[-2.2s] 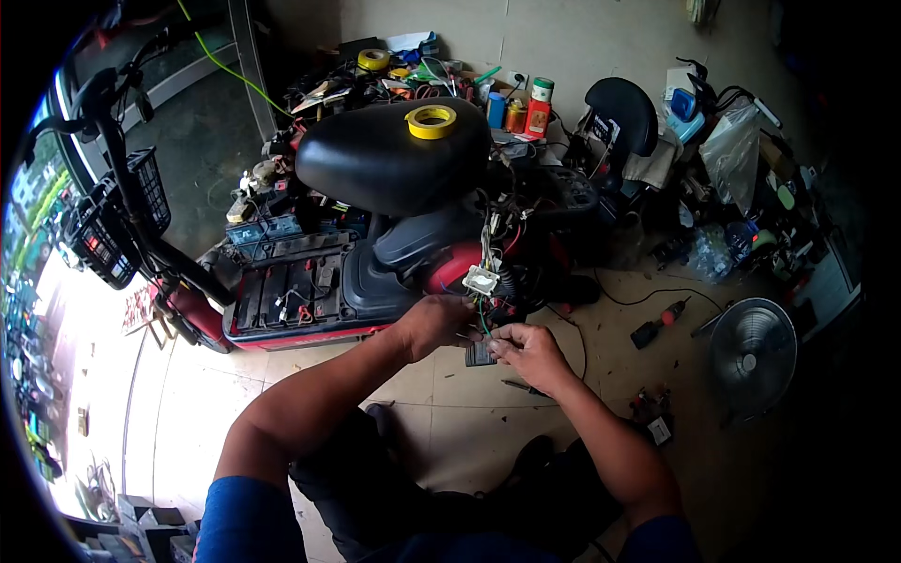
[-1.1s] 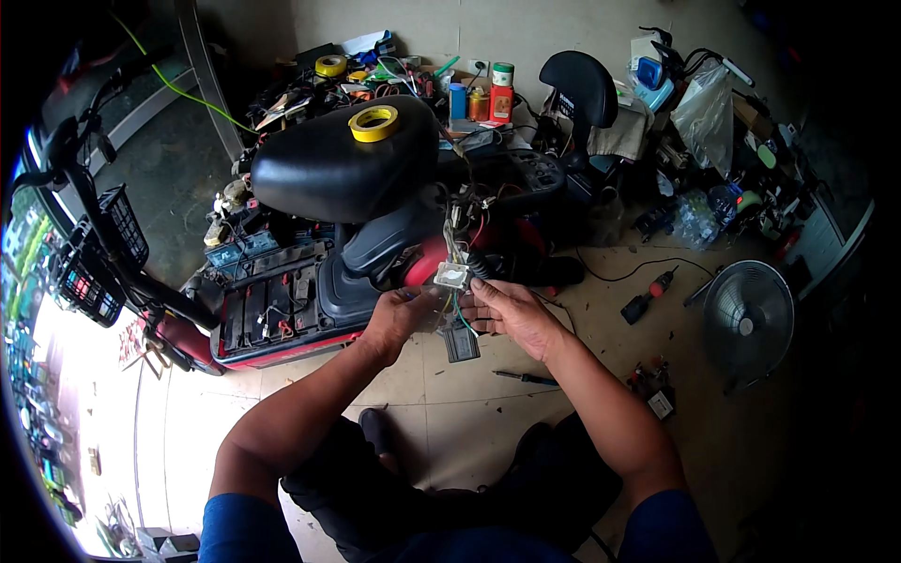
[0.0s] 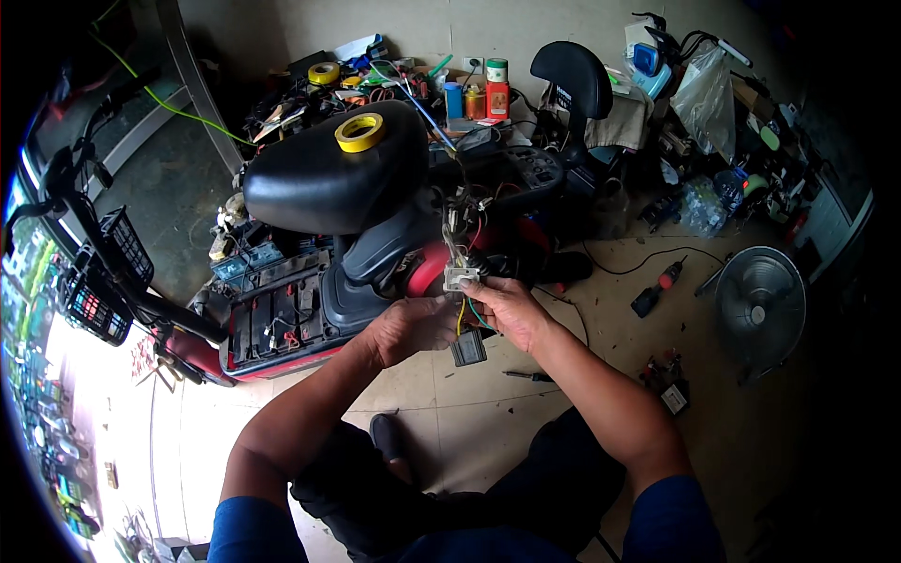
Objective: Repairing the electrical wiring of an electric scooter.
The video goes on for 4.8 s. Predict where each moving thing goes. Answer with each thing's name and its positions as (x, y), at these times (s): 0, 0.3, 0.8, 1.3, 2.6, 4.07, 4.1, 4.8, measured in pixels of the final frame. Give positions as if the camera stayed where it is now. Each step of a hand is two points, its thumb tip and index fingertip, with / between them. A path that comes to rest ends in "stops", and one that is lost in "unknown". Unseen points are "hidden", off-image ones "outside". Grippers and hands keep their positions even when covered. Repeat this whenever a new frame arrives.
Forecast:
wiring harness with white connectors: (459, 273) (460, 272) (463, 267) (455, 268) (457, 263) (441, 264) (443, 264) (451, 259)
left hand: (439, 300)/(455, 310) (447, 321)/(450, 319) (445, 327)/(448, 321) (429, 329)/(433, 326) (412, 312)/(412, 305) (427, 206)/(432, 188) (427, 199)/(432, 182) (434, 201)/(438, 192)
right hand: (466, 283)/(457, 290) (467, 281)/(458, 287) (472, 283)/(461, 288) (459, 295)/(449, 296) (529, 300)/(524, 300) (553, 347)/(548, 338) (557, 344)/(553, 336) (579, 276)/(576, 273)

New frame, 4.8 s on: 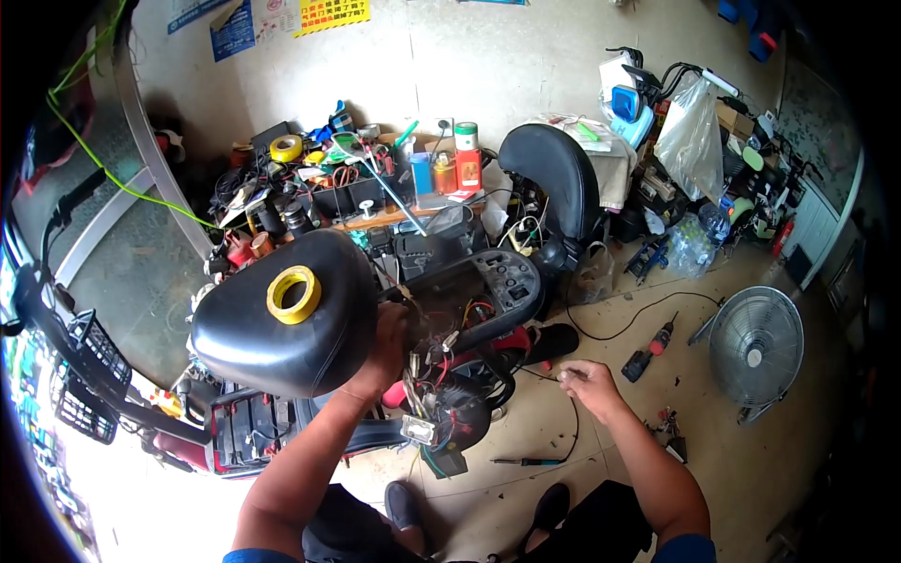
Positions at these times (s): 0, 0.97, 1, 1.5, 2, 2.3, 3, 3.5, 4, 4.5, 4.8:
wiring harness with white connectors: (421, 387) (406, 381) (408, 381) (402, 381) (382, 381) (386, 374) (411, 365) (416, 371) (419, 372) (419, 373) (426, 376)
black cable: hidden hidden hidden hidden hidden (635, 524) (686, 547) outside (700, 544) outside outside
left hand: (398, 324)/(402, 312) (379, 337)/(388, 321) (377, 338)/(387, 322) (379, 336)/(379, 325) (356, 328)/(368, 310) (375, 318)/(383, 303) (393, 307)/(397, 293) (395, 314)/(400, 303) stops
right hand: (562, 375)/(559, 370) (559, 298)/(556, 294) (559, 297)/(556, 293) (552, 282)/(547, 279) (648, 343)/(633, 339) (708, 537)/(677, 531) outside/(731, 545) unknown

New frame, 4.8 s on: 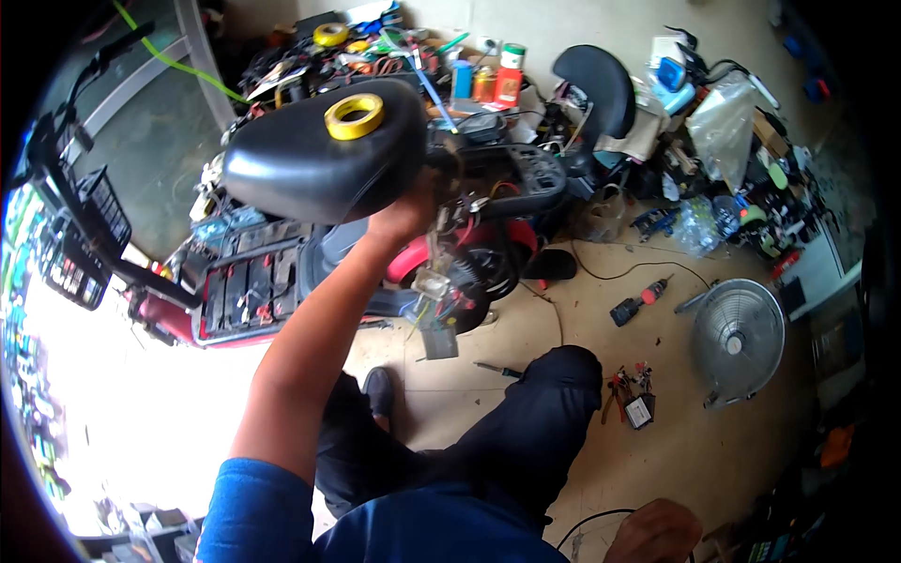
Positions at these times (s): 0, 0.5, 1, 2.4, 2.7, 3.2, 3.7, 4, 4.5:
wiring harness with white connectors: (439, 246) (447, 247) (438, 249) (434, 248) (418, 241) (427, 236) (430, 241) stops
black cable: (598, 517) (598, 494) hidden hidden hidden hidden hidden hidden hidden
left hand: (425, 184)/(430, 176) (441, 179)/(437, 168) (443, 185)/(431, 181) (418, 194)/(422, 185) (403, 185)/(414, 172) (418, 181)/(425, 170) stops
right hand: outside (711, 543)/outside (694, 547)/outside (542, 521)/(557, 499) outside/(537, 552) outside (527, 535)/(536, 531) (532, 555)/(539, 553) (603, 333)/(595, 312)

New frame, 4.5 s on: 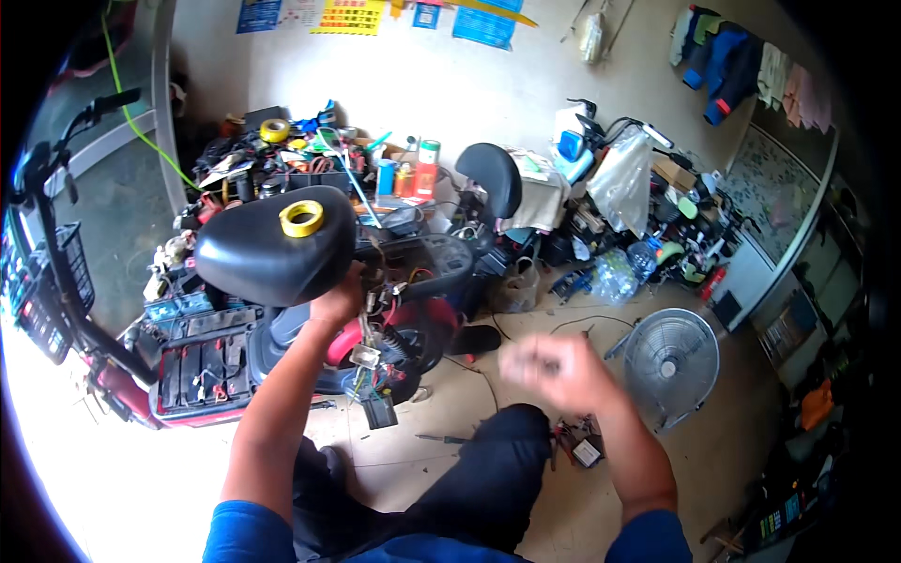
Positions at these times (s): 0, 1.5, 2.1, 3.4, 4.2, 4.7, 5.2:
wiring harness with white connectors: (372, 324) (373, 322) (386, 320) (390, 333) (387, 325) stops
left hand: (356, 279)/(360, 270) (374, 266)/(380, 259) (404, 292)/(408, 283) (381, 324)/(381, 310) (393, 334)/(400, 335) stops
right hand: (514, 372)/(506, 358) (441, 283)/(438, 273) (422, 283)/(420, 271) (424, 342)/(415, 331) (420, 311)/(417, 310) (413, 280)/(414, 288) (405, 306)/(400, 317)

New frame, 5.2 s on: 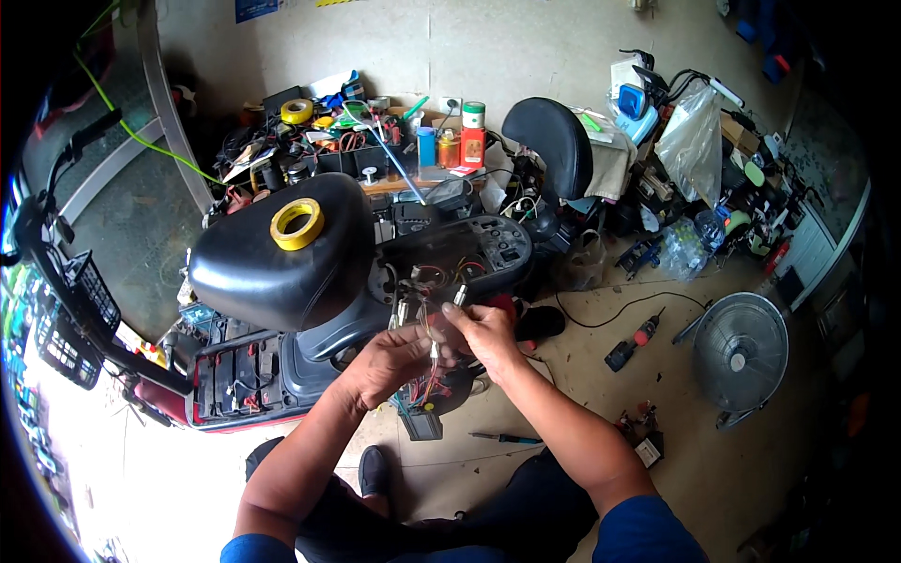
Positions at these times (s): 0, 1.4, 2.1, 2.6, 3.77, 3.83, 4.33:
wiring harness with white connectors: (425, 331) (416, 329) (405, 328) stops
left hand: (428, 339)/(444, 340) (429, 289)/(429, 256) (388, 297)/(383, 279) (394, 289)/(389, 266) (393, 301)/(382, 269) (389, 295)/(381, 270) (417, 312)/(394, 260)
right hand: (447, 307)/(442, 318) (431, 337)/(430, 332) (420, 345)/(422, 330) (430, 329)/(427, 311) (422, 310)/(415, 288) (426, 308)/(421, 287) (428, 304)/(425, 288)

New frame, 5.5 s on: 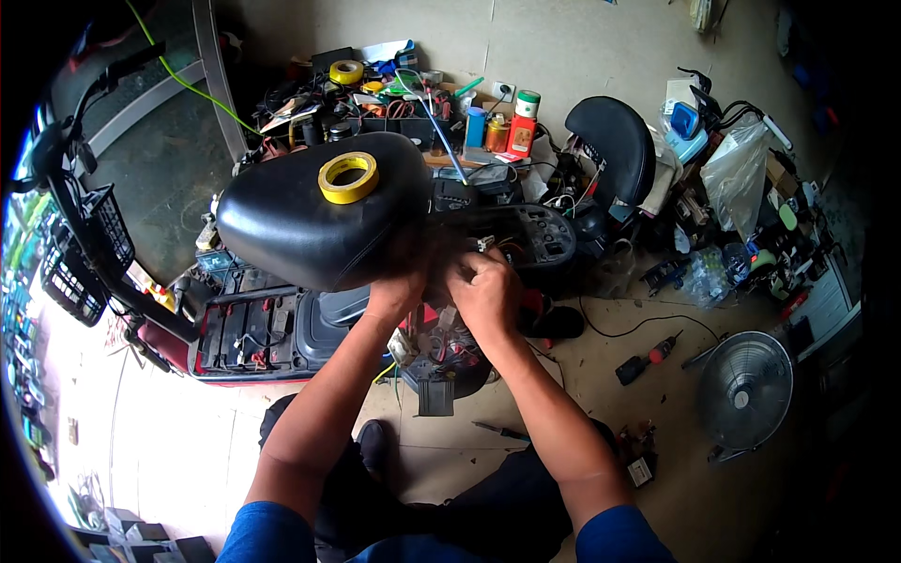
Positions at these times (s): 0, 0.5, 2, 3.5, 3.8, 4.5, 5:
wiring harness with white connectors: (439, 298) (444, 314) (423, 312) (367, 322) (426, 301) (428, 307) (430, 318)
red-handled cutting pliers: (619, 439) hidden hidden (625, 442) (676, 405) (503, 334) (481, 330)
left hand: (430, 246)/(432, 231) (436, 295)/(437, 270) (406, 274)/(413, 253) (360, 259)/(359, 244) (415, 281)/(410, 259) (430, 282)/(432, 266) (442, 292)/(438, 271)
right hand: (453, 261)/(459, 260) (467, 309)/(465, 313) (508, 314)/(511, 296) (586, 466)/(588, 467) (641, 418)/(644, 414) (501, 329)/(479, 315) (498, 339)/(476, 302)

